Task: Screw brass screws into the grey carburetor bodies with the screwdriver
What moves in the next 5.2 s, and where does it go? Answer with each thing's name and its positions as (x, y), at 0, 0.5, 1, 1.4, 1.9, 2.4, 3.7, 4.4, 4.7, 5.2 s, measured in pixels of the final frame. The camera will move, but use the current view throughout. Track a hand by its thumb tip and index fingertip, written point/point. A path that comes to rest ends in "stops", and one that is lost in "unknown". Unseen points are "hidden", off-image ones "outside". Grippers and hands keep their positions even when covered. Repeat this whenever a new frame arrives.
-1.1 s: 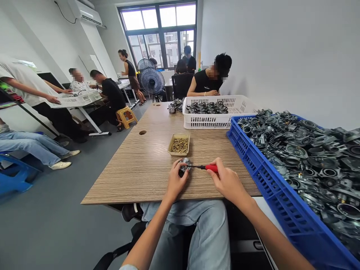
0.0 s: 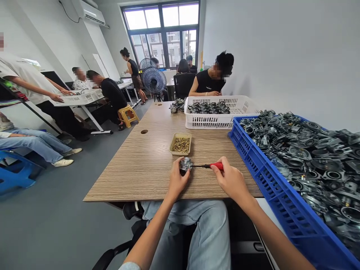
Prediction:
red-handled screwdriver: (211, 166) (207, 167) (204, 170) (198, 178) (196, 181) (194, 185) (198, 181) (200, 179) (202, 178) (204, 177)
right hand: (214, 165)/(216, 166) (212, 169)/(212, 167) (208, 172)/(209, 170) (200, 182)/(199, 179) (197, 185)/(198, 183) (197, 188)/(193, 184) (198, 183)/(201, 186) (201, 180)/(205, 182) (202, 179)/(207, 181) (204, 178)/(208, 179)

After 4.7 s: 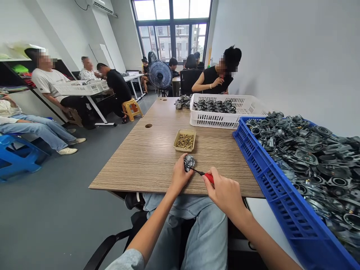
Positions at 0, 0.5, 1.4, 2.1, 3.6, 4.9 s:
grey carburetor body: (189, 163) (189, 162) (194, 165) (196, 165) (195, 165) (187, 160)
red-handled screwdriver: (205, 175) (207, 174) (214, 175) (223, 164) (219, 165) (212, 180)
left hand: (191, 169)/(188, 154) (190, 168)/(188, 154) (195, 172)/(192, 153) (196, 167)/(193, 159) (197, 173)/(192, 155) (188, 160)/(186, 157)
right hand: (206, 176)/(210, 178) (208, 175)/(211, 176) (213, 172)/(217, 175) (222, 162)/(225, 165) (220, 167)/(221, 167) (214, 186)/(216, 187)

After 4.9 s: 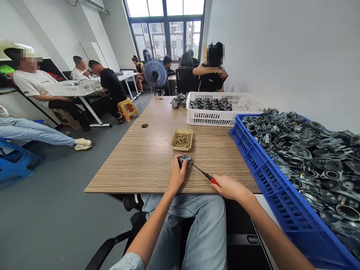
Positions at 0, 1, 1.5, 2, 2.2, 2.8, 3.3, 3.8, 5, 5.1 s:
red-handled screwdriver: (210, 178) (220, 166) (220, 171) (220, 171) (219, 169) (218, 166) (218, 165) (218, 164) (213, 165) (213, 165)
left hand: (185, 160)/(183, 157) (190, 167)/(189, 155) (193, 170)/(191, 156) stops
right hand: (212, 184)/(214, 185) (222, 166)/(222, 173) (220, 170)/(220, 178) (220, 170)/(221, 178) (220, 170)/(220, 174) (219, 162)/(225, 169) (219, 163)/(226, 168) (220, 163)/(226, 165) (220, 168)/(216, 165) (219, 168)/(215, 165)

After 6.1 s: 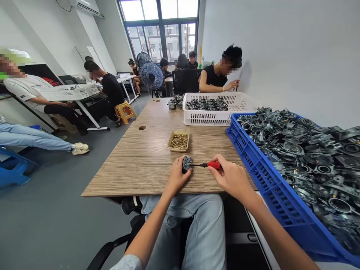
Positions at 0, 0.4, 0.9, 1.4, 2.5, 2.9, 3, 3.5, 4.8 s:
red-handled screwdriver: (208, 165) (207, 165) (208, 165) (211, 162) (211, 164) (209, 164) (209, 164) (207, 165) (205, 173)
right hand: (211, 167)/(213, 165) (214, 168)/(208, 168) (210, 167)/(212, 166) (212, 162)/(215, 163) (212, 163)/(217, 165) (211, 166)/(214, 165) (211, 166)/(213, 165) (210, 168)/(210, 166) (211, 180)/(210, 181)

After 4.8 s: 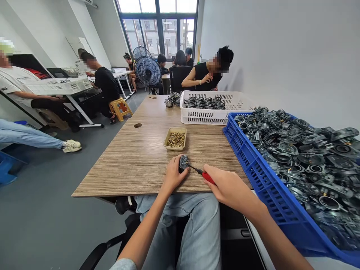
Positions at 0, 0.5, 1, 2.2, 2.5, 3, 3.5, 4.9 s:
red-handled screwdriver: (202, 173) (203, 169) (205, 166) stops
right hand: (208, 180)/(207, 181) (210, 172)/(207, 173) (210, 169)/(209, 167) stops

